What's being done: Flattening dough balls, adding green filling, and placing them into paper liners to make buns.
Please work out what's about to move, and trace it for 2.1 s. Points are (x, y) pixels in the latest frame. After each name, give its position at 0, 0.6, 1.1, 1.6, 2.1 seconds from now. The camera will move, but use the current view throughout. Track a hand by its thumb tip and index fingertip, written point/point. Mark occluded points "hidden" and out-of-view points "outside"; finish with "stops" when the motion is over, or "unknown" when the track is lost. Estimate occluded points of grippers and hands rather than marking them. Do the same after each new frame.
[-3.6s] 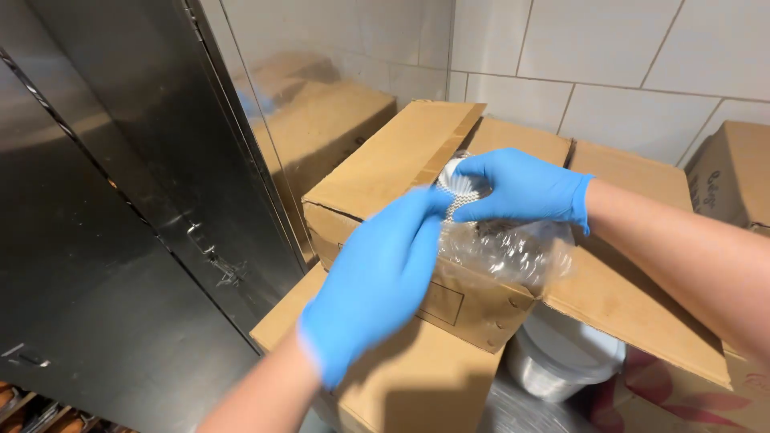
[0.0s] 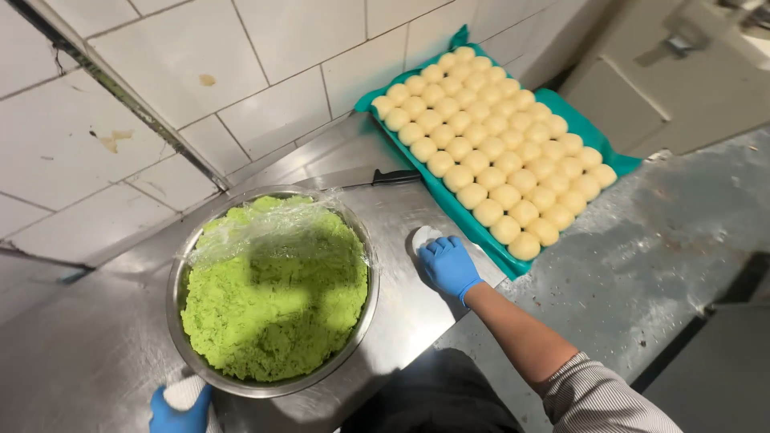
stack of white paper liners: (184, 393) (246, 420) (403, 295) (397, 277) (361, 321)
black-handled knife: (361, 178) (361, 178) (361, 178) (361, 178) (362, 202)
left hand: (210, 390)/(160, 392) (274, 425)/outside (416, 295)/(385, 269) (419, 303)/(391, 278) outside
right hand: (427, 263)/(421, 253) (441, 259)/(435, 238) (536, 212)/(535, 201) (531, 269)/(538, 246) (398, 198)/(400, 190)

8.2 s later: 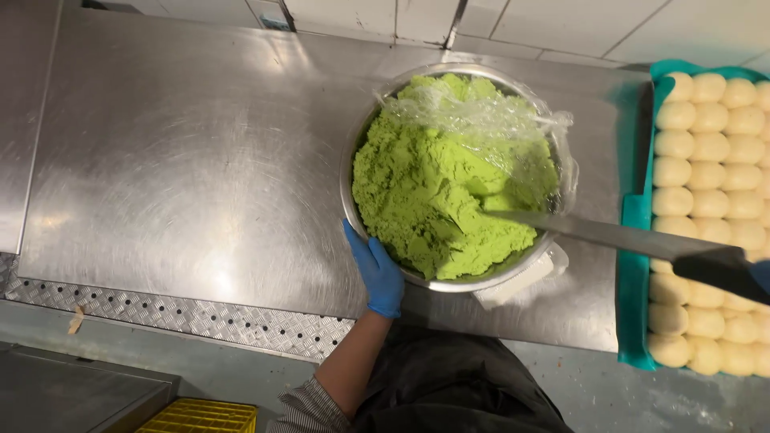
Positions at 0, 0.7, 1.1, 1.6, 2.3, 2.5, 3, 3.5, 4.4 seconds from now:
stack of white paper liners: (517, 283) (517, 283) (517, 283) (517, 283) (517, 283) (517, 270) (487, 266) stops
black-handled knife: hidden hidden (558, 159) (495, 147) stops
pale dough ball: (668, 349) (668, 349) (668, 349) (668, 349) (680, 333) (677, 336) (678, 340) outside outside
left hand: (373, 239)/(345, 222) (368, 242)/(340, 224) (352, 250)/(343, 229) (358, 263)/(353, 254) (597, 290)/(583, 261) (568, 270)/(567, 232) (545, 306)/(560, 271) (754, 355)/(728, 304) (758, 340)/(747, 301)

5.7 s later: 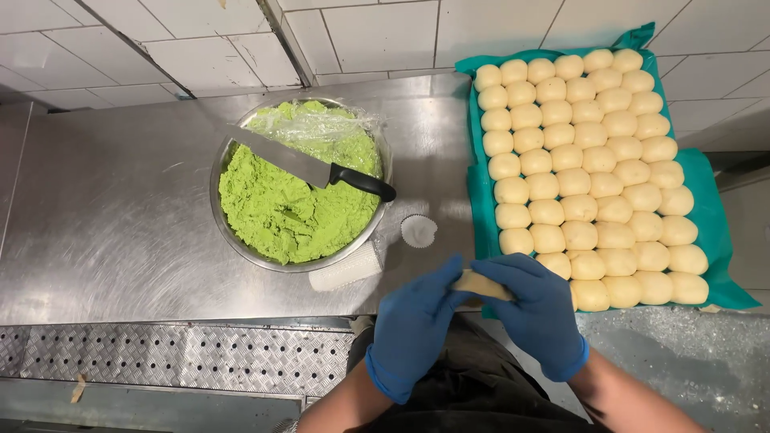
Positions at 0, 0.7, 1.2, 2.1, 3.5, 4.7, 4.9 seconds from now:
pale dough ball: (482, 285) (437, 276) (370, 289) (207, 291) (249, 261) (246, 262) (258, 262)
lump of green filling: hidden hidden hidden hidden hidden (311, 227) (404, 273)
left hand: (460, 293)/(457, 259) (412, 290)/(414, 260) (333, 292)/(331, 240) (171, 290)/(208, 270) (213, 255)/(243, 242) (233, 249)/(261, 239) (241, 247)/(269, 239)
right hand: (491, 298)/(480, 265) (442, 286)/(435, 265) (387, 281)/(395, 282) (289, 212)/(275, 195) (302, 237)/(298, 214) (302, 236)/(305, 208) (408, 282)/(388, 244)

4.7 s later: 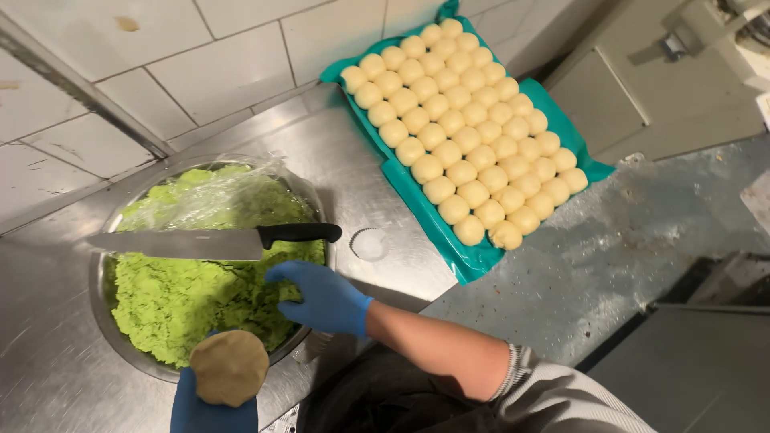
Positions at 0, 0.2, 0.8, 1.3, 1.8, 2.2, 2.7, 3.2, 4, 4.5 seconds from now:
pale dough ball: (229, 367) (242, 359) (312, 324) (351, 316) (356, 317) (386, 309) hidden hidden (503, 272) (524, 281)
lump of green filling: (286, 292) (399, 285) hidden hidden hidden hidden hidden hidden (516, 266) (530, 277)
left hand: (207, 362)/(231, 334) (215, 355)/(240, 328) (276, 321)/(295, 302) (319, 314)/(329, 294) (324, 316)/(333, 299) (357, 306)/(361, 285) (523, 272)/(535, 250) (506, 275)/(523, 245) (500, 283)/(497, 239) (518, 278)/(522, 242)
right hand: (281, 307)/(270, 277) (406, 291)/(371, 268) (553, 271)/(521, 235) (556, 267)/(518, 240) (538, 279)/(506, 252) (529, 286)/(495, 261) (581, 268)/(547, 232) (577, 266)/(552, 232) (529, 285)/(510, 246) (558, 286)/(548, 255)

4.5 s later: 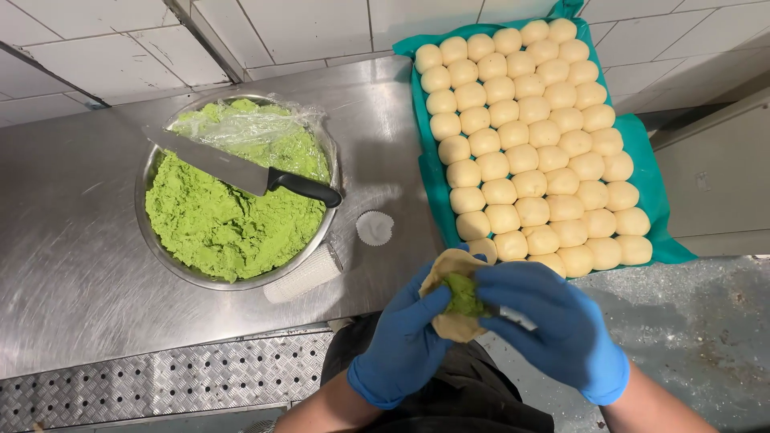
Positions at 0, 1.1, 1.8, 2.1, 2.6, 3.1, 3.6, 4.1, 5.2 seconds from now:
pale dough ball: (455, 296) (452, 310) (462, 299) (454, 305) (452, 300) (473, 288) (471, 318) (461, 328) (446, 332)
lump of green filling: (462, 295) (450, 304) (464, 297) (457, 300) (457, 301) (472, 286) (473, 307) hidden hidden
left hand: (444, 289)/(470, 259) (455, 310)/(470, 282) (441, 288)/(468, 275) (463, 304)/(476, 285) (457, 299)/(469, 277) (467, 294)/(487, 264) (466, 310)/(477, 288) (458, 323)/(479, 298) (403, 262)/(477, 263)
right hand: (491, 315)/(491, 282) (476, 306)/(484, 278) (492, 302)/(493, 299) (472, 324)/(488, 307) (486, 313)/(483, 295) (496, 293)/(497, 291) (487, 320)/(486, 294) (474, 343)/(468, 303) (443, 347)/(446, 319)

